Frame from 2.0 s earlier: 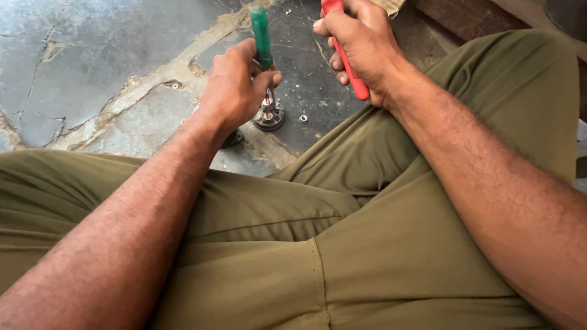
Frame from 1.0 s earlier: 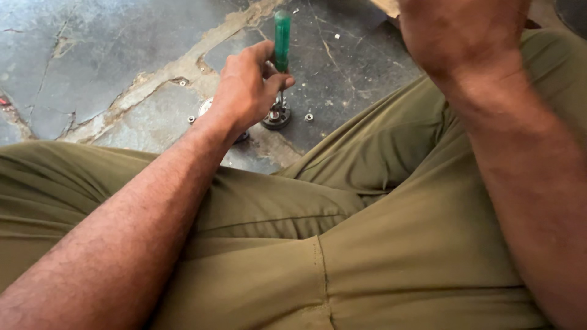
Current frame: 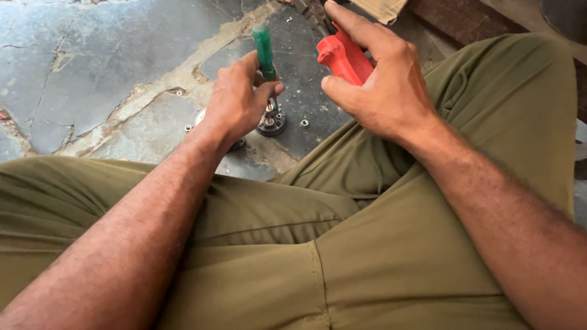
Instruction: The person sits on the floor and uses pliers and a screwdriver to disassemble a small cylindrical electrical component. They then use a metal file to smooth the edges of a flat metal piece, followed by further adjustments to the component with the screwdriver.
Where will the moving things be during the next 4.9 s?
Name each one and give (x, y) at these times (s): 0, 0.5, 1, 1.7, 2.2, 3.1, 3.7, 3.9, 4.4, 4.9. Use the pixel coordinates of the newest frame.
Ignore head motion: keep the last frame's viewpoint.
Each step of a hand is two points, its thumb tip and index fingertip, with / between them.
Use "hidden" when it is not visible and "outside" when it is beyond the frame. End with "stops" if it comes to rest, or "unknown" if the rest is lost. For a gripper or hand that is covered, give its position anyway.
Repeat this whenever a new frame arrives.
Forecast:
green-handled screwdriver: (267, 68) (271, 72) (273, 74) (276, 74) (277, 74) (273, 73) (275, 75) (277, 76) (267, 69) (266, 72)
red-handled pliers: (339, 50) (338, 56) (335, 58) (323, 64) (327, 61) (335, 55) (326, 59) (376, 22) (329, 74) (329, 69)
left hand: (277, 85)/(268, 75) (282, 88)/(268, 78) (285, 89)/(270, 82) (286, 93)/(266, 86) (288, 91)/(267, 85) (284, 88)/(267, 81) (286, 91)/(263, 84) (287, 92)/(268, 85) (280, 86)/(269, 79) (276, 87)/(272, 77)
right hand: (332, 81)/(335, 3) (329, 86)/(331, 7) (326, 87)/(329, 11) (324, 95)/(312, 28) (319, 89)/(304, 23) (327, 89)/(327, 8) (317, 91)/(319, 15) (342, 45)/(357, 13) (324, 103)/(314, 29) (325, 101)/(324, 28)

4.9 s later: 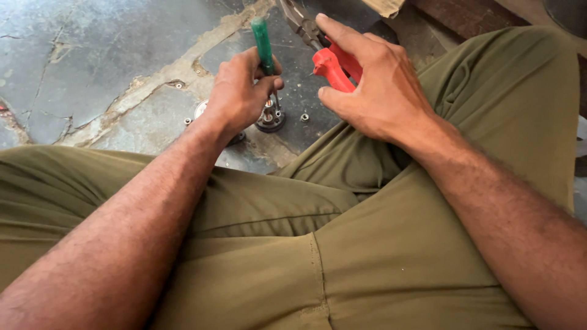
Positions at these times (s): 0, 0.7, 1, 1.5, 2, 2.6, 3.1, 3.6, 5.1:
green-handled screwdriver: (267, 64) (270, 64) (277, 68) (279, 69) (273, 69) stops
red-handled pliers: (332, 60) (332, 60) (330, 44) (337, 45) (342, 46) (347, 46) (364, 14) (344, 48) (339, 45)
right hand: (327, 93)/(327, 18) (326, 93)/(327, 17) (321, 81)/outside (348, 29)/outside (329, 76)/outside (333, 79)/(346, 6) (323, 25)/(356, 19) (324, 77)/outside (316, 72)/outside

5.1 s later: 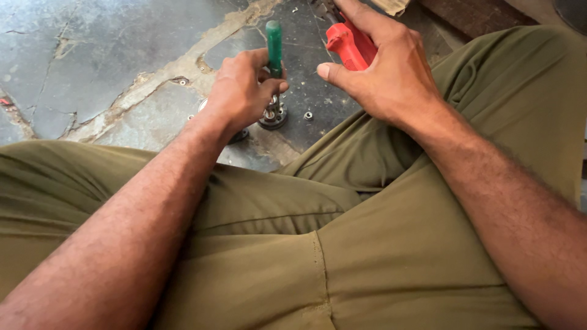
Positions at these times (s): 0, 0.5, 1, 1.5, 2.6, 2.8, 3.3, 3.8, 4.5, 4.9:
green-handled screwdriver: (275, 66) (279, 64) (252, 47) (251, 57) (346, 42) (342, 40) (345, 34) (330, 50) (331, 46) (324, 49)
red-handled pliers: (347, 41) (325, 52) (355, 38) (375, 69) (331, 89) stops
round black cap with copper terminals: (272, 116) (272, 116) (272, 116) (272, 116) (272, 116) (282, 110) (284, 111) (283, 96) (281, 86) (281, 88)
left hand: (282, 83)/(278, 73) (285, 84)/(281, 74) (262, 66)/(257, 58) (254, 80)/(238, 61) (290, 87)/(268, 65) (282, 132)/(272, 90) (287, 121)/(267, 90) (281, 107)/(270, 92) (280, 97)/(281, 68) (278, 100)/(277, 68)
right hand: (322, 69)/outside (312, 94)/(296, 11) (331, 57)/(353, 15) (364, 30)/(359, 57) (385, 21)/(377, 24) (388, 25)/(375, 34) outside/(384, 3) (342, 12)/(344, 16) (342, 22)/(355, 19) (328, 23)/(344, 29)

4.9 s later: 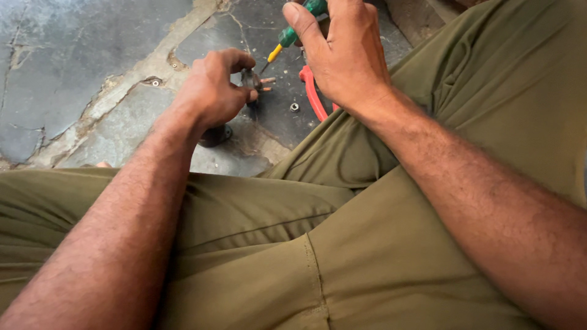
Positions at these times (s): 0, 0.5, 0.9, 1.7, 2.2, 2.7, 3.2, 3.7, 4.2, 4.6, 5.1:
green-handled screwdriver: (289, 37) (286, 44) (294, 38) (292, 44) (289, 41) (287, 36) (277, 34) (289, 37) (295, 39) (304, 26) (303, 43)
left hand: (254, 94)/(248, 61) (250, 93)/(255, 64) (250, 79)/(253, 54) (261, 85)/(256, 61) (256, 86)/(261, 54) (264, 85)/(272, 61) (251, 87)/(245, 65) (259, 85)/(254, 53) (256, 86)/(258, 77) (251, 79)/(255, 73) (246, 79)/(258, 73)
right hand: (289, 7)/(309, 12) (280, 11)/(294, 14) (293, 4)/(305, 9) (286, 11)/(299, 15) (288, 11)/(296, 12) (299, 7)/(303, 3) (288, 26)/(297, 8) (294, 26)/(303, 11) (299, 23)/(304, 11) (305, 25)/(309, 18) (305, 25)/(308, 23)

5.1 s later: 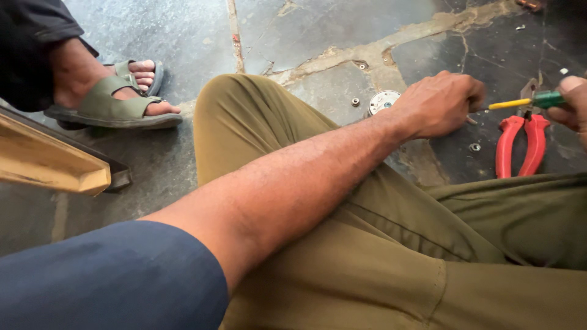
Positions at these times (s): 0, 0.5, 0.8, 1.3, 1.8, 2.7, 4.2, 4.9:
green-handled screwdriver: (541, 100) (534, 89) (529, 82) (533, 81) (514, 84) (490, 74) (477, 71) (479, 69)
red-handled pliers: (524, 128) (524, 128) (524, 128) (524, 128) (524, 128) (528, 135) outside outside
left hand: (461, 105)/(473, 104) (472, 94)/(475, 74) (467, 50)/(467, 45) (461, 43)/(470, 45) (484, 37)/(489, 40) (508, 61)/(509, 62) (488, 75)/(501, 71) (491, 73)/(504, 71)

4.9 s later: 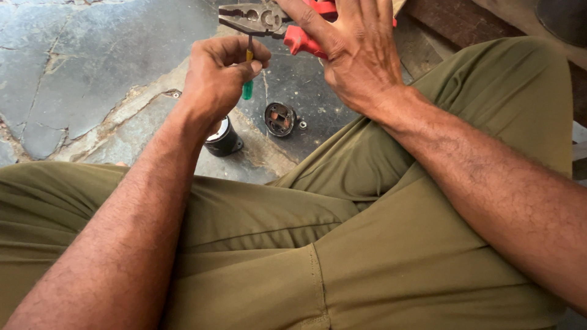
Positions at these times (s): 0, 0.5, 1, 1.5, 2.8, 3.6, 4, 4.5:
green-handled screwdriver: (249, 64) (248, 64) (247, 63) (246, 59) (199, 74) (217, 95) (221, 86) (247, 52)
red-handled pliers: (301, 27) (301, 29) (304, 28) (305, 38) (313, 64) (335, 70) (321, 64) (323, 73)
left hand: (260, 64)/(267, 58) (258, 64)/(266, 59) (257, 62)/(265, 56) (251, 64)/(260, 55) (207, 88)/(212, 66) (215, 103)/(227, 90) (218, 91)/(226, 79) (250, 42)/(255, 42)
right hand: (329, 39)/(285, 1) (329, 39)/(285, 1) (328, 42)/(287, 2) (306, 55)/(305, 19) (312, 86)/(332, 71) (345, 62)/(334, 47) (329, 92)/(324, 55) (293, 90)/(299, 60)

